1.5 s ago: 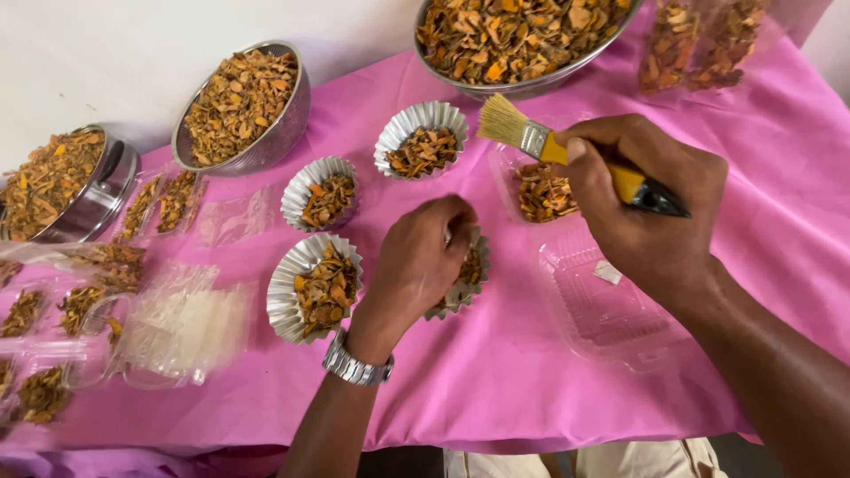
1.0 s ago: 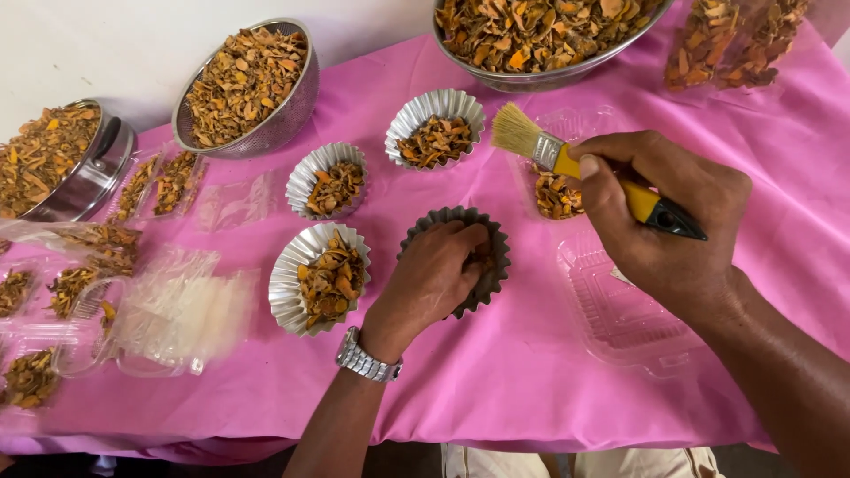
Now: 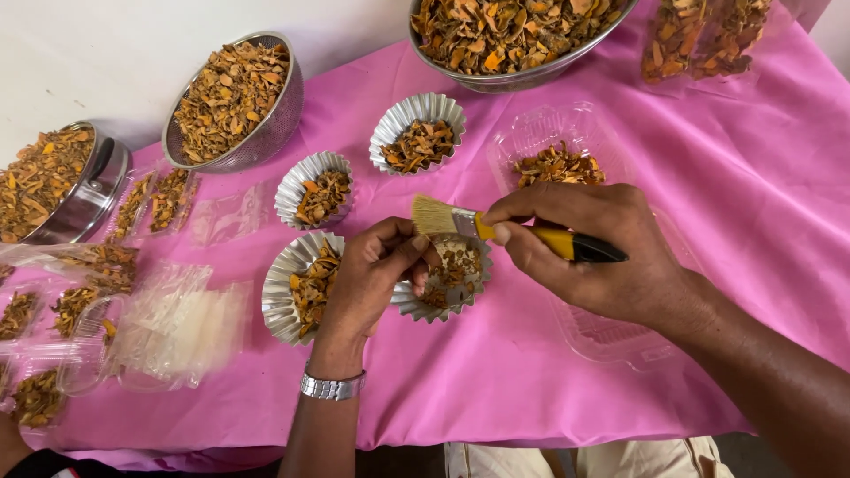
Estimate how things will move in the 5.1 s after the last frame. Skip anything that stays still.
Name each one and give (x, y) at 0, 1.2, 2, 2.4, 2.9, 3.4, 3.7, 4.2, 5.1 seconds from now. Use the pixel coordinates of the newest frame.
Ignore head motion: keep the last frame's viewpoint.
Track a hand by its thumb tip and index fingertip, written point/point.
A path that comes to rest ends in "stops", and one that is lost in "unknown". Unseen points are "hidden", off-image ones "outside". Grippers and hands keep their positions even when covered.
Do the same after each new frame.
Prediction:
yellow and black paintbrush: (494, 230) (579, 134) (549, 156) (528, 186) (494, 242) (541, 172) (587, 114) (576, 122) (545, 151)
left hand: (426, 238)/(436, 239) (486, 196)/(499, 197) (437, 269)/(449, 276) (438, 256)/(442, 258) (429, 247)/(435, 237) (448, 224)/(447, 230) (513, 174)/(528, 188) (479, 197)/(483, 198) (418, 274)/(436, 271)
right hand: (500, 232)/(488, 220) (602, 127)/(594, 134) (569, 157)/(560, 153) (534, 186)/(526, 178) (500, 243)/(490, 238) (556, 170)/(536, 167) (614, 101)/(601, 106) (595, 115)/(591, 120) (560, 154)/(553, 147)

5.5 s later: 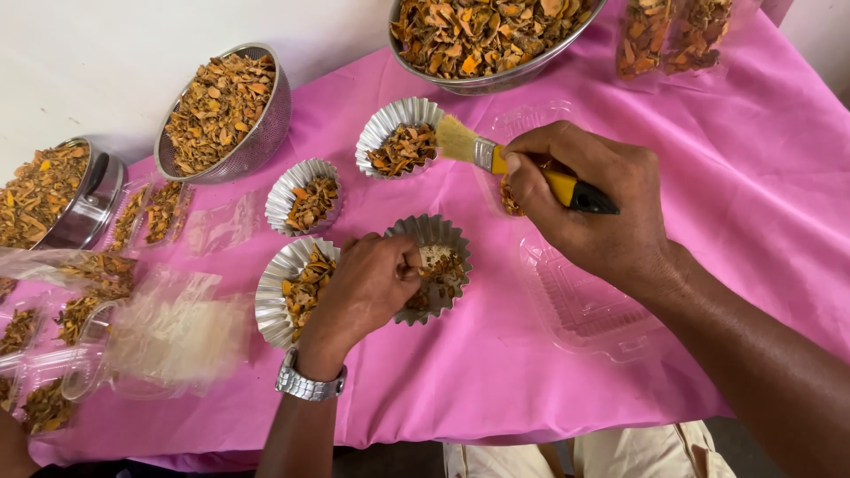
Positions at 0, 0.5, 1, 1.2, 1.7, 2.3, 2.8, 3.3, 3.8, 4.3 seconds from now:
yellow and black paintbrush: (505, 161) (473, 223) (471, 226) (468, 241) (534, 140) (537, 126) (530, 135) (516, 150) (513, 156) (469, 228)
left hand: (416, 277)/(414, 283) (404, 270)/(411, 263) (404, 259)/(406, 253) (408, 258)/(412, 245) (448, 224)/(447, 221) (498, 181)/(507, 194) (462, 253)/(445, 249) (434, 275)/(446, 272) (438, 271)/(437, 273) (404, 251)/(407, 244)
right hand: (517, 161)/(511, 159) (477, 220)/(469, 215) (472, 221)/(466, 221) (473, 240)/(464, 238) (544, 120)/(535, 131) (552, 113)/(542, 119) (543, 125)/(534, 135) (528, 146)/(521, 148) (524, 150)/(515, 153) (474, 232)/(465, 226)

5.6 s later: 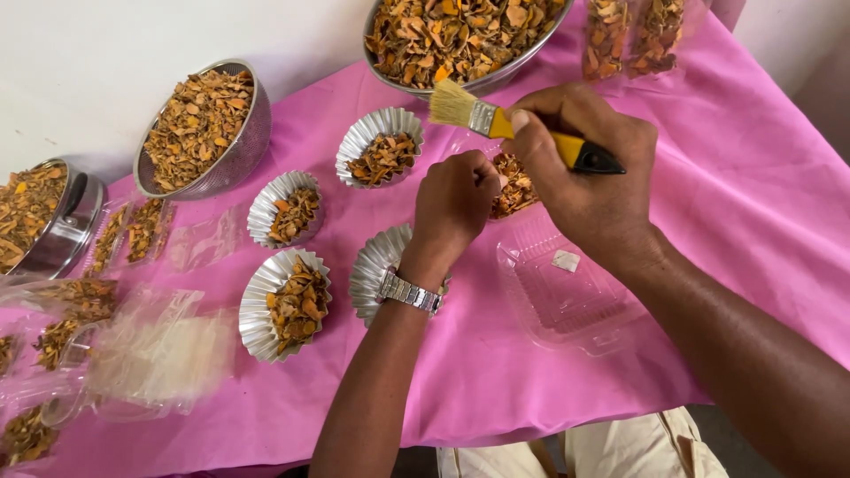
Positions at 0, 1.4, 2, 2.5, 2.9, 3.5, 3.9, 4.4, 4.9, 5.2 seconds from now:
yellow and black paintbrush: (507, 126) (482, 158) (475, 168) (470, 171) (469, 175) (465, 176) stops
left hand: (482, 179)/(489, 195) (373, 303)/(387, 310) (384, 318)/(399, 299) (402, 289)/(414, 276) (403, 290)/(421, 285) (392, 275)/(396, 281) (393, 307)/(406, 278) (398, 290)/(404, 294) (408, 283)/(406, 288) (417, 286)/(426, 273)
right hand: (523, 115)/(517, 122) (489, 159)/(485, 158) (480, 172)/(477, 168) (478, 177)/(475, 172) (476, 179)/(472, 173) (473, 182)/(469, 179) (469, 184)/(465, 181) stops

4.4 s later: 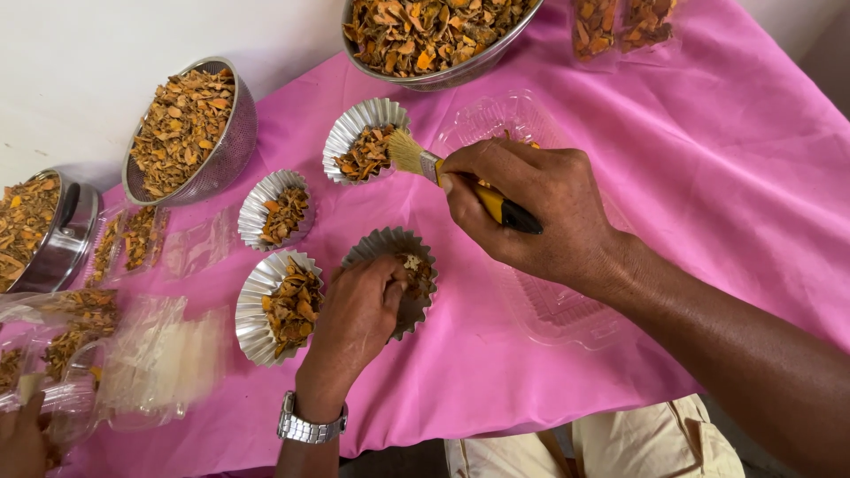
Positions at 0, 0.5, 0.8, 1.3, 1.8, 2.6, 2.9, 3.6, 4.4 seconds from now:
yellow and black paintbrush: (445, 174) (443, 175) (443, 174) (442, 177) (441, 180) (439, 181) (438, 181) (437, 186) (433, 190)
left hand: (392, 286)/(399, 291) (403, 280)/(401, 284) (412, 282)/(421, 269) (402, 286)/(394, 291) (392, 293)/(399, 268) (389, 306)/(391, 287) (381, 300)/(396, 298) (375, 313)/(389, 308) (399, 294)/(413, 291)
right hand: (453, 179)/(446, 176) (448, 179)/(447, 180) (450, 182)/(447, 180) (447, 184)/(446, 181) (447, 184)/(444, 182) (446, 188)/(443, 186) (447, 186)/(442, 185) (445, 193)/(441, 189) (441, 196)/(439, 196)

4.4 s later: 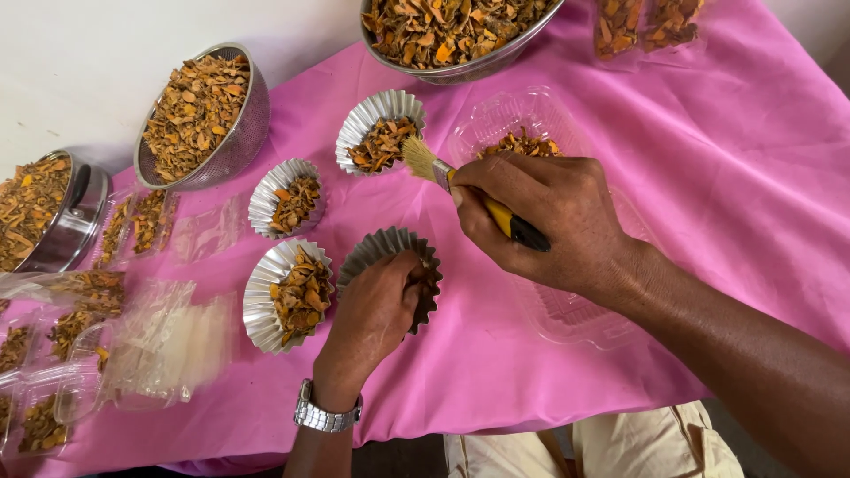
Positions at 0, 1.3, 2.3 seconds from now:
yellow and black paintbrush: (456, 182) (423, 264) (435, 261)
left hand: (409, 286)/(424, 285) (378, 268)/(384, 268) (381, 260)/(384, 256)
right hand: (464, 188)/(461, 187) (420, 273)/(413, 259) (434, 262)/(429, 264)

